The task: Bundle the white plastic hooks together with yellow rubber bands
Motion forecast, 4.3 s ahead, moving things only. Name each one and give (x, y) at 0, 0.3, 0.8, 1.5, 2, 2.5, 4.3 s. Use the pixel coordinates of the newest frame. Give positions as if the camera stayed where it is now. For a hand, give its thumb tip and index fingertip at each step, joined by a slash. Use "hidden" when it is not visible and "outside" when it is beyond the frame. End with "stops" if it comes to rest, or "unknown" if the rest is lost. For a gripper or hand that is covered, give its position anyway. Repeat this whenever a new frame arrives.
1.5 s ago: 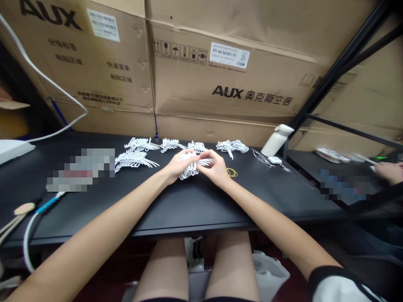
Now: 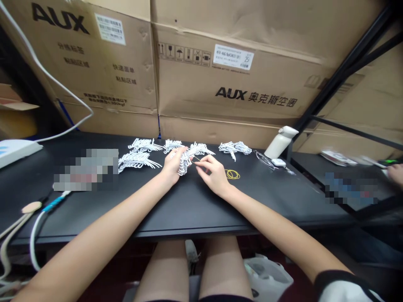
bundle of white plastic hooks: (183, 163) (183, 162) (184, 163) (193, 170) (195, 171) (198, 168) (205, 169)
yellow rubber band: (193, 162) (193, 161) (191, 164) (205, 160) (201, 168) (200, 167) hidden
left hand: (188, 148)/(185, 150) (187, 148)/(184, 150) (189, 149)/(185, 152) (205, 160)/(201, 159) (206, 164)/(206, 160) (211, 168)/(209, 159) (211, 185)/(208, 157)
right hand: (198, 168)/(193, 168) (197, 169)/(193, 167) (195, 172)/(193, 174) (209, 154)/(212, 157) (215, 150)/(214, 153) (215, 150)/(215, 155) (199, 175)/(201, 167)

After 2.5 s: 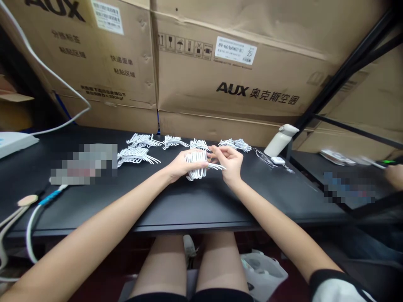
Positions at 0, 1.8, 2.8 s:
left hand: (210, 165)/(208, 156) (210, 181)/(207, 153) (206, 169)/(205, 163)
right hand: (214, 146)/(214, 151) (198, 172)/(200, 163) (205, 160)/(206, 162)

